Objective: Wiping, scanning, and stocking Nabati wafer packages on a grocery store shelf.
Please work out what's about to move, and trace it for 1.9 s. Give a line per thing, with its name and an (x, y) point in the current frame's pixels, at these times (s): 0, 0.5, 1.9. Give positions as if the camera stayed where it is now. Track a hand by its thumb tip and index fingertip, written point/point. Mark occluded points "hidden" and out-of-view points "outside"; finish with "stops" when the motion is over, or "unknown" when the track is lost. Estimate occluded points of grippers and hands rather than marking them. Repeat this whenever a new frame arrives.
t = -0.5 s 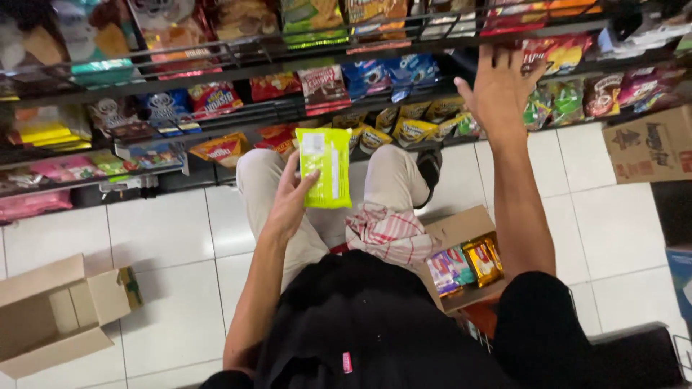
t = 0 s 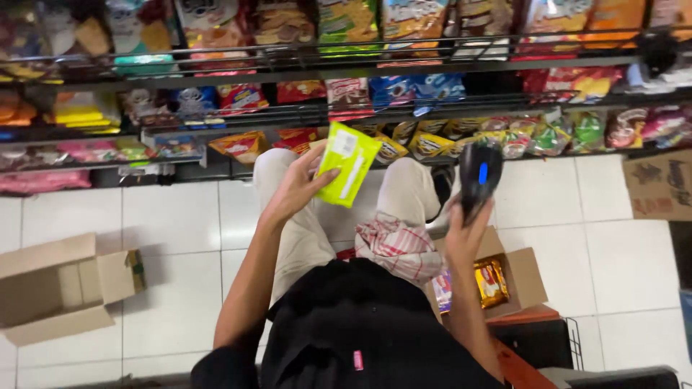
yellow-green wafer package: (346, 164) (337, 177) (336, 176)
black handheld barcode scanner: (479, 178) (385, 209) (385, 211)
left hand: (334, 170)/(332, 142) (326, 186)/(343, 148) (323, 184)/(336, 149)
right hand: (456, 199)/(470, 189) (378, 231)/(385, 212) (377, 233)/(383, 218)

